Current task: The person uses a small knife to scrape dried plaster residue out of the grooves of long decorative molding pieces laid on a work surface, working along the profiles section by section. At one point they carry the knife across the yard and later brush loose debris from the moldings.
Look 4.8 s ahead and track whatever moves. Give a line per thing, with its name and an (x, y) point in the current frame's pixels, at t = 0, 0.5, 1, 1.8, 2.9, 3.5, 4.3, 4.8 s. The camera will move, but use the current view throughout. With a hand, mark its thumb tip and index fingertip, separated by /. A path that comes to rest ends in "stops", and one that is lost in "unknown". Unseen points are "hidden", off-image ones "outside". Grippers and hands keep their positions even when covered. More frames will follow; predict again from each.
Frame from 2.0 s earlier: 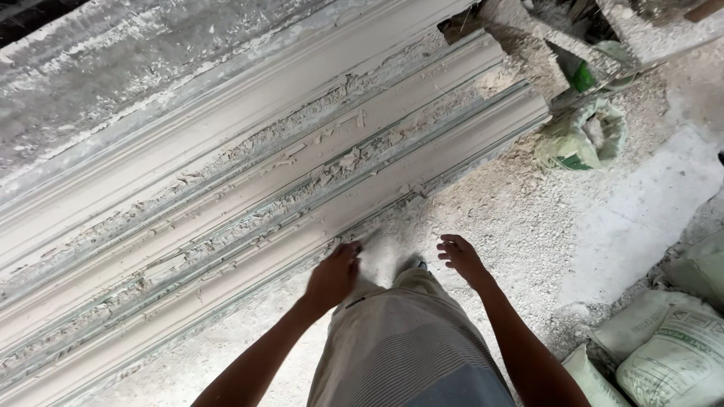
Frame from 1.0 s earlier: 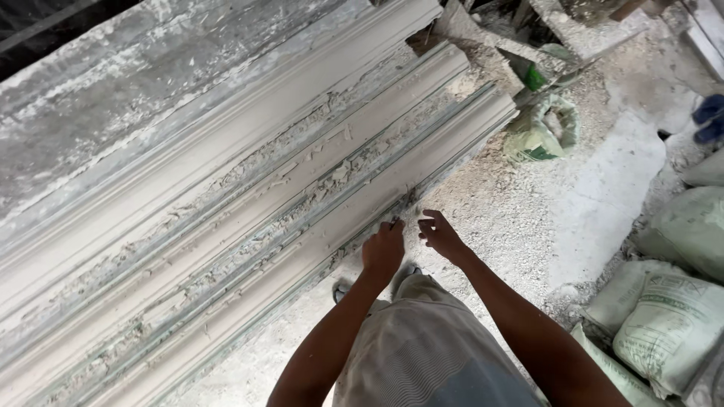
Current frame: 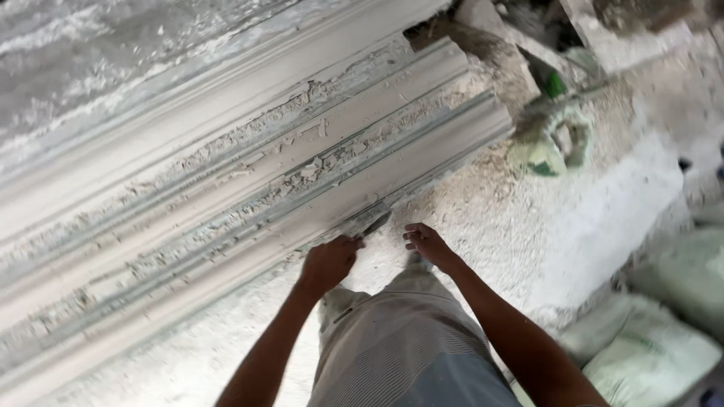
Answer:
small scraper knife with purple and yellow handle: (365, 231) (416, 223) (420, 212) (430, 185) (401, 199) (409, 206) (440, 179) (479, 163)
left hand: (358, 255)/(365, 248) (434, 251)/(409, 223) (451, 225)/(419, 221) (450, 181)/(426, 193) (416, 184)/(393, 198) (407, 233)/(407, 228) (439, 200)/(440, 189) (478, 181)/(476, 175)
right hand: (407, 232)/(401, 225) (440, 222)/(425, 212) (446, 161)/(434, 136) (435, 175)/(406, 144) (439, 170)/(412, 137) (490, 171)/(492, 151) (480, 170)/(464, 174) (500, 162)/(483, 166)

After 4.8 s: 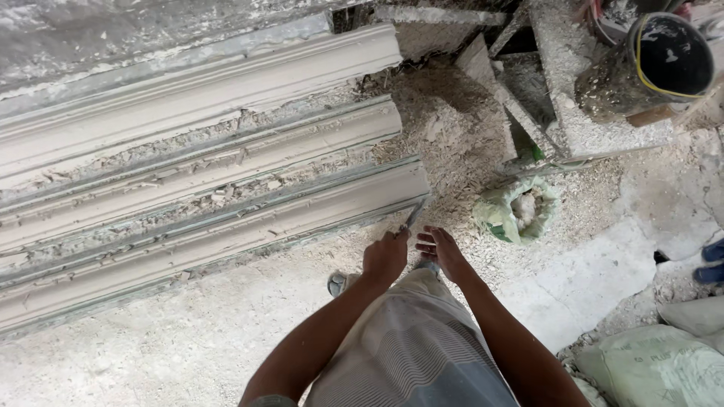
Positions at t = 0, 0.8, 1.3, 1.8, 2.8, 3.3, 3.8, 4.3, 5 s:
small scraper knife with purple and yellow handle: (408, 222) (393, 224) (398, 225) (375, 232) (139, 360) outside outside outside outside
left hand: (401, 239)/(404, 232) (390, 243)/(393, 233) (397, 248)/(399, 233) (371, 253)/(369, 227) (116, 368)/(138, 362) outside outside outside outside
right hand: (432, 224)/(420, 223) (446, 221)/(437, 217) (449, 223)/(441, 217) (414, 230)/(414, 242) (161, 358)/(145, 340) (35, 401)/(6, 398) outside outside outside

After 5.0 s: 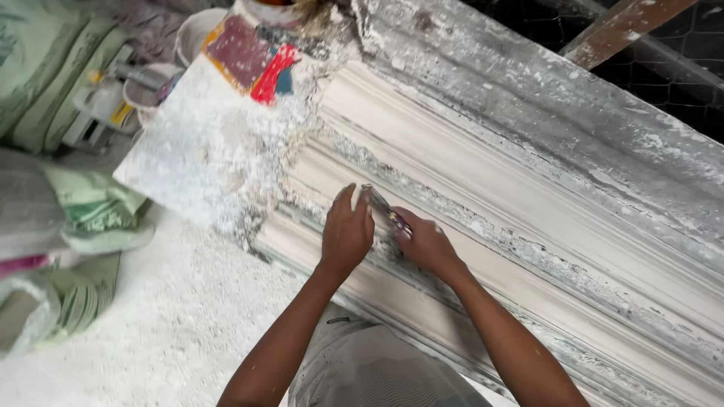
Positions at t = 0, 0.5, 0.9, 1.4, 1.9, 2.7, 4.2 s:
small scraper knife with purple and yellow handle: (387, 210) (391, 208) (393, 212) (361, 192) (324, 178) (362, 179) (341, 164)
left hand: (367, 214)/(365, 190) (376, 202)/(376, 199) (377, 210)/(372, 198) (344, 199)/(341, 191) (314, 181)/(312, 169) (332, 198)/(321, 178) (330, 167)/(336, 162)
right hand: (401, 237)/(397, 215) (397, 224)/(397, 208) (392, 224)/(392, 202) (362, 204)/(360, 187) (334, 188)/(333, 175) (372, 194)/(370, 194) (484, 309)/(508, 299)

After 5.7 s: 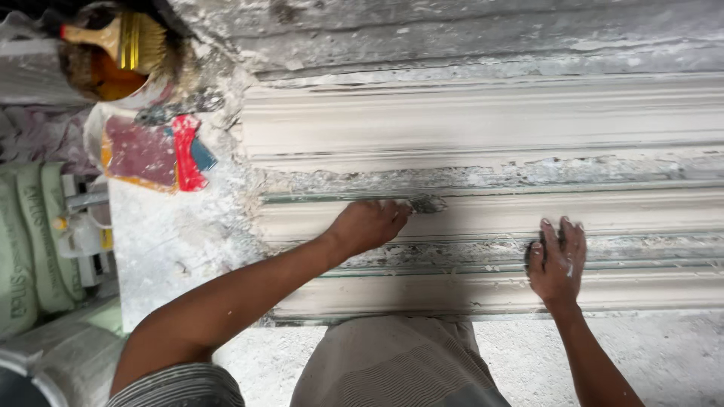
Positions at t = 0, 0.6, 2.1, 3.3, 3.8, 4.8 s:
small scraper knife with purple and yellow handle: (412, 206) (419, 208) (433, 200) (394, 204) (423, 193) (446, 202)
left hand: (379, 218)/(402, 202) (389, 221)/(405, 206) (399, 213)/(436, 197) (373, 213)/(402, 206) (392, 204)/(420, 193) (407, 210)/(437, 204)
right hand: (538, 244)/(544, 222) (536, 246)/(545, 224) (537, 248)/(542, 223) (528, 246)/(536, 221) (532, 241)/(544, 218) (601, 240)/(628, 218)

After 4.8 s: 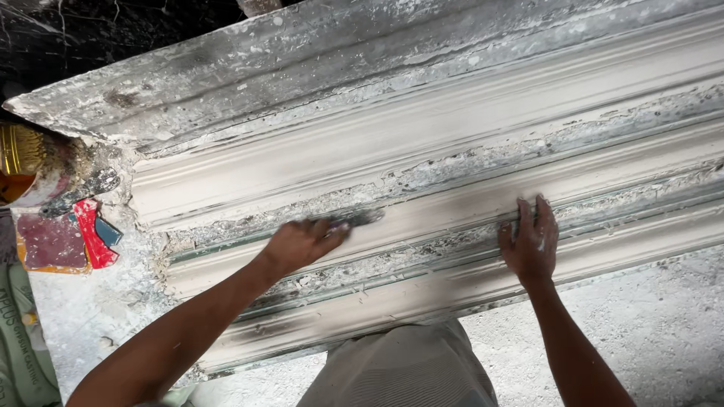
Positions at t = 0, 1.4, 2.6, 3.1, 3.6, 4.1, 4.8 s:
small scraper knife with purple and yellow handle: (348, 223) (360, 218) (444, 191) (534, 166) (436, 181) (456, 180) (458, 190)
left hand: (314, 239)/(339, 227) (344, 233)/(370, 220) (421, 209)/(443, 194) (512, 183)/(522, 172) (425, 197)/(425, 172) (447, 196)/(447, 176) (427, 213)/(455, 190)
right hand: (507, 224)/(523, 198) (508, 227)/(522, 201) (503, 223)/(521, 195) (486, 230)/(503, 203) (634, 190)/(658, 161) stops

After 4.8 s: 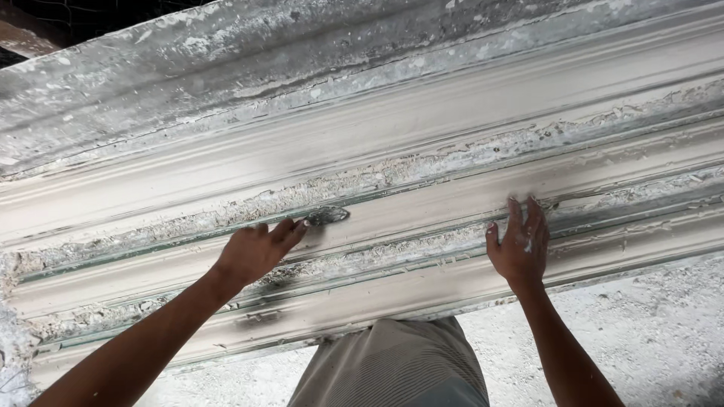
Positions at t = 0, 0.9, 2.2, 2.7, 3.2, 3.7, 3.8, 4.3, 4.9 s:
small scraper knife with purple and yellow handle: (313, 219) (395, 201) (557, 146) (399, 202) (487, 179) (601, 151) (596, 147) (442, 172) (516, 168)
left hand: (281, 241)/(306, 220) (358, 221)/(388, 202) (539, 164)/(536, 153) (366, 219)/(398, 199) (449, 203)/(476, 181) (575, 166)/(582, 159) (577, 157)/(592, 148) (432, 184)/(428, 170) (480, 189)/(510, 169)
right hand: (494, 226)/(512, 200) (505, 230)/(514, 212) (512, 241)/(509, 234) (656, 181)/(679, 156) (652, 188)/(672, 159) (657, 187)/(672, 160) (660, 187)/(675, 160) (650, 187)/(671, 158) (654, 187)/(670, 160)

